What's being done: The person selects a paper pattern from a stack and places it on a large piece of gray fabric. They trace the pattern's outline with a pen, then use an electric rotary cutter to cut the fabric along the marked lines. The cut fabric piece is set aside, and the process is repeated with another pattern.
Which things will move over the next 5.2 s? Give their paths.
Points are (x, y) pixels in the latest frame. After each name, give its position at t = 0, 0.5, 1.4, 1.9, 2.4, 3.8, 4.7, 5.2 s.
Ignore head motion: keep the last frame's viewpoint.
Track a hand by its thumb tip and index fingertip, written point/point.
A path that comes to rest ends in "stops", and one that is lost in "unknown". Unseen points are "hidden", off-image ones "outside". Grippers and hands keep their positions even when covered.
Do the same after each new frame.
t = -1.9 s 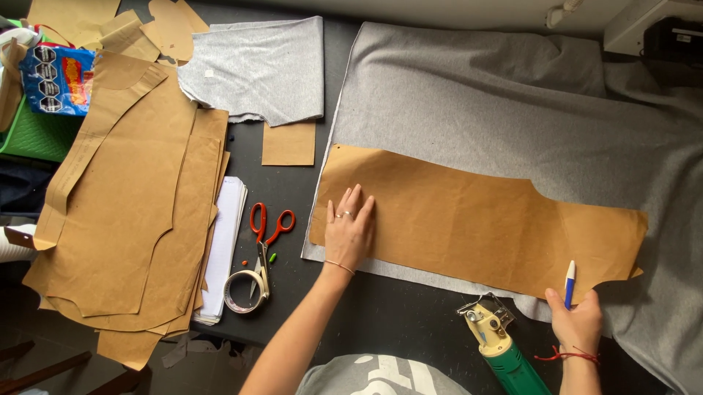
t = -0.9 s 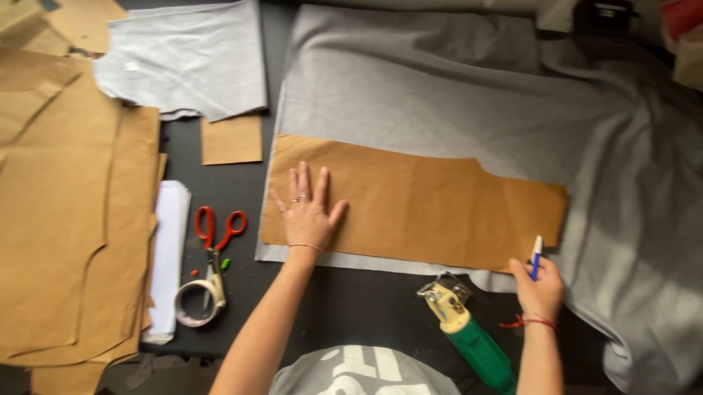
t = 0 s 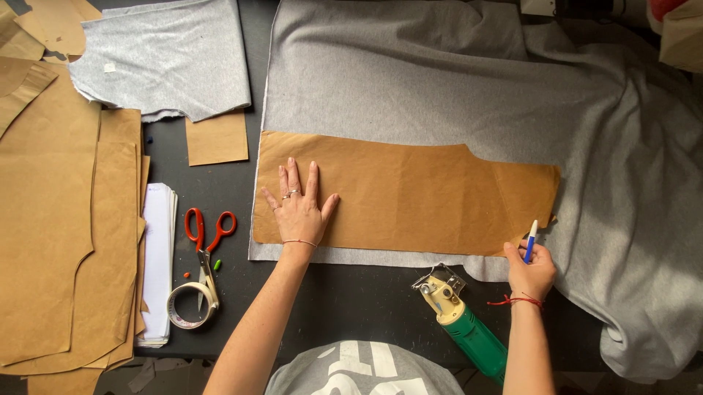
blue and white pen: (531, 241) (531, 241) (531, 241) (535, 243) (535, 241) (323, 119) (516, 157) (584, 173)
left hand: (338, 196)/(314, 164) (338, 197)/(314, 164) (338, 196)/(309, 161) (336, 194)/(309, 161) (336, 192)/(310, 158) (334, 169)/(300, 128) (464, 199)/(478, 168) (494, 190)/(503, 175)
right hand: (505, 245)/(521, 243) (508, 244)/(521, 242) (506, 244)/(521, 242) (504, 243)/(518, 244) (505, 241)/(518, 244) (311, 118)/(316, 117) (510, 149)/(511, 148) (573, 168)/(572, 168)

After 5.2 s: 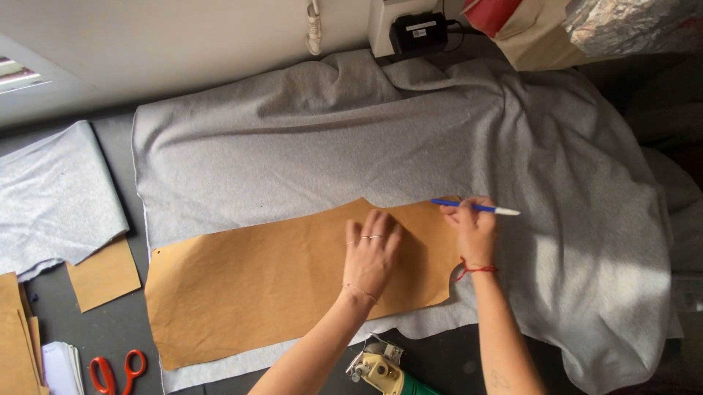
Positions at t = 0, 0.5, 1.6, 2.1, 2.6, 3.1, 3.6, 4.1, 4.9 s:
brown paper pattern piece: (308, 274) (308, 274) (308, 274) (308, 274) (308, 274) (308, 274) (299, 278) (308, 279) (294, 289)
blue and white pen: (475, 206) (515, 208) (491, 285) (463, 337) (439, 322) (395, 275) (468, 285) (473, 292) (284, 355)
left hand: (396, 246)/(399, 229) (443, 245)/(463, 236) (428, 280)/(478, 242) (434, 304)/(480, 241) (282, 309)/(287, 308) (161, 360)/(151, 354) (169, 350)/(161, 348) (169, 350)/(164, 351) (163, 361)/(163, 359)
right hand: (463, 204)/(463, 203) (508, 201)/(510, 201) (489, 277)/(492, 271) (463, 322)/(458, 322) (407, 322)/(406, 311) (361, 293)/(367, 273) (438, 292)/(450, 285) (447, 300)/(454, 295) (234, 385)/(231, 383)

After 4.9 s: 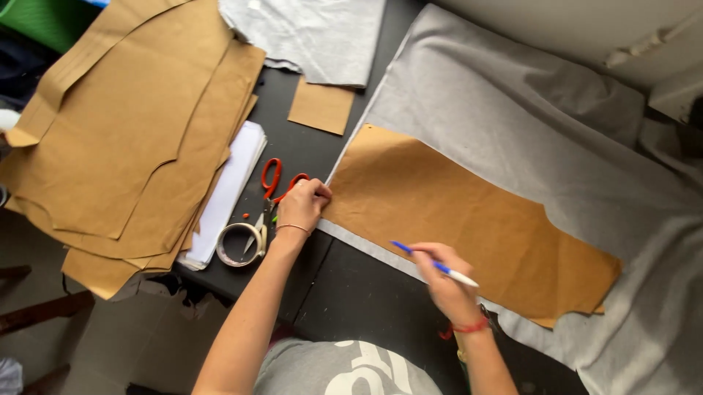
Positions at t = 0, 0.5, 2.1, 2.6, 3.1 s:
brown paper pattern piece: (467, 225) (461, 224) (550, 251) outside outside
blue and white pen: (436, 264) (360, 221) (578, 358) stops
left hand: (325, 199)/(328, 197) (327, 196)/(328, 196) (437, 247)/(419, 239) outside outside
right hand: (418, 254)/(410, 252) (342, 220)/(338, 215) outside outside outside

